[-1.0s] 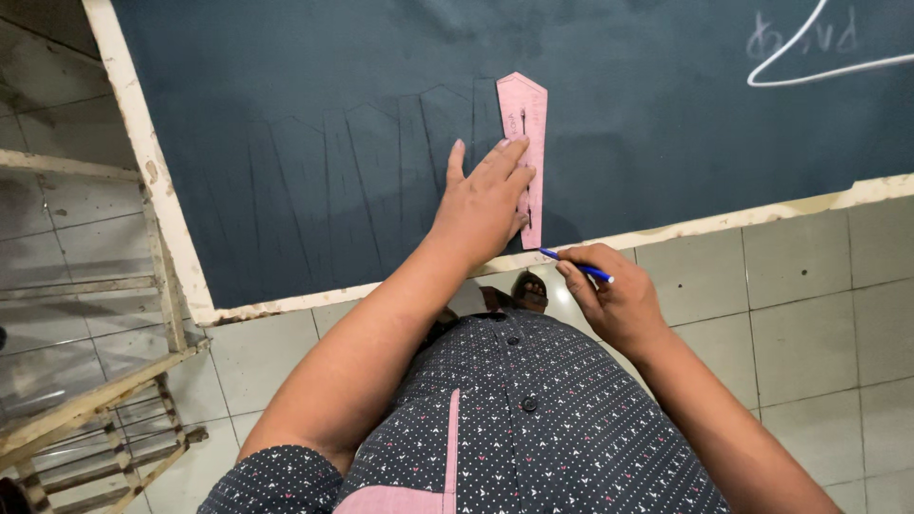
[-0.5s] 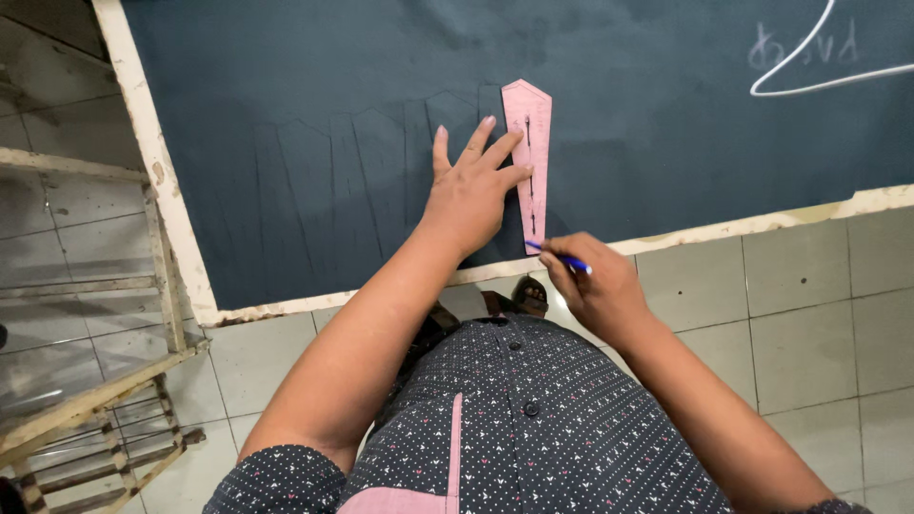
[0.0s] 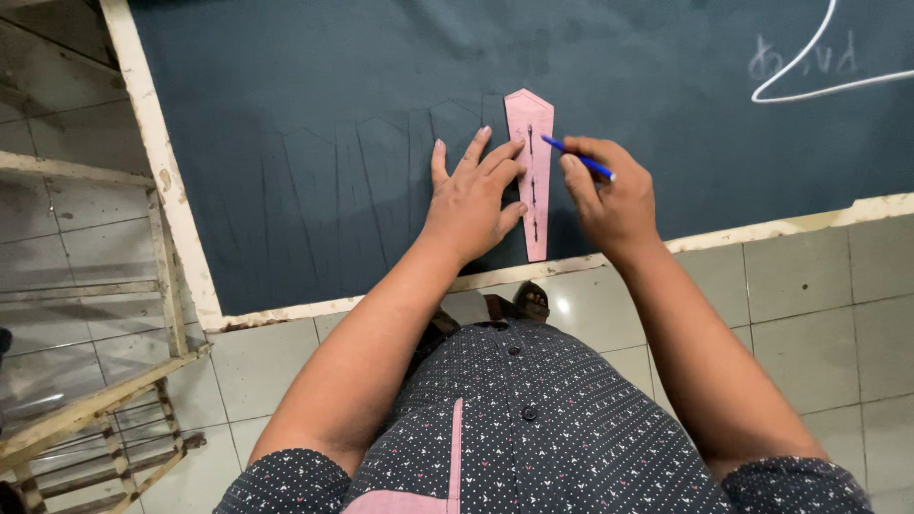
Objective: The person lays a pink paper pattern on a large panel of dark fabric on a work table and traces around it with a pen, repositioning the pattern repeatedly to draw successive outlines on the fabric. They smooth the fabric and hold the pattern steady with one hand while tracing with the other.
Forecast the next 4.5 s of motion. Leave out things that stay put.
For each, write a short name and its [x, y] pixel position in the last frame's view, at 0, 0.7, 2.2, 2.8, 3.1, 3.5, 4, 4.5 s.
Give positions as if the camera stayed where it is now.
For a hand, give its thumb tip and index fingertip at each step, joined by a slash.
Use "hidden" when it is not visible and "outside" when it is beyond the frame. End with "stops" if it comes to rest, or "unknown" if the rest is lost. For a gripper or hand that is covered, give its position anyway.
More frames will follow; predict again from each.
pink paper pattern: [533, 163] [533, 163] [533, 163] [530, 162] [551, 161] [572, 175] stops
blue pen: [578, 157] [560, 153] [567, 247] [562, 185] [625, 149] [608, 146] [603, 165] [602, 170]
left hand: [521, 211]/[519, 174] [521, 210]/[516, 178] [523, 221]/[518, 180] [521, 224]/[514, 149] [519, 218]/[508, 138] [538, 218]/[547, 156] [547, 221]/[555, 158] unknown
right hand: [566, 159]/[570, 146] [546, 153]/[552, 142] [554, 250]/[558, 238] [544, 186]/[543, 183] [600, 158]/[589, 162] [579, 159]/[602, 129] [576, 183]/[588, 158] [575, 188]/[591, 164]

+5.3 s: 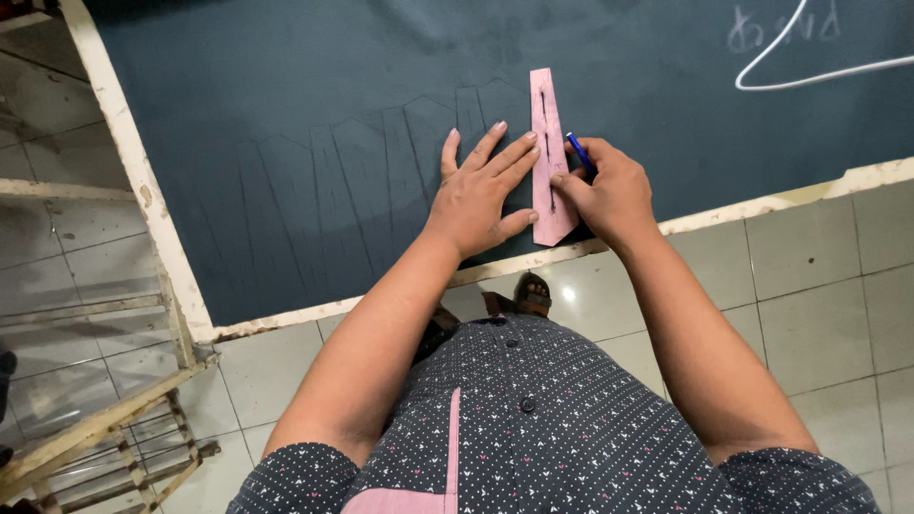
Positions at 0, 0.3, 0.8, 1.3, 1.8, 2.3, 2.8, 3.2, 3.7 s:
blue pen: [584, 158] [583, 160] [591, 195] [591, 193] [556, 159] [556, 63] [581, 47] [604, 155] [618, 233]
left hand: [533, 218]/[538, 149] [533, 217]/[537, 149] [535, 217]/[536, 150] [534, 215]/[546, 180] [545, 231]/[542, 185] [539, 226]/[548, 198] [535, 222]/[549, 192] [532, 226]/[550, 194] [533, 232]/[546, 186]
right hand: [557, 177]/[572, 147] [557, 176]/[571, 148] [571, 218]/[574, 171] [573, 205]/[573, 172] [540, 161]/[549, 158] [534, 55]/[545, 54] [559, 35]/[570, 36] [590, 148]/[598, 146] [608, 231]/[615, 224]

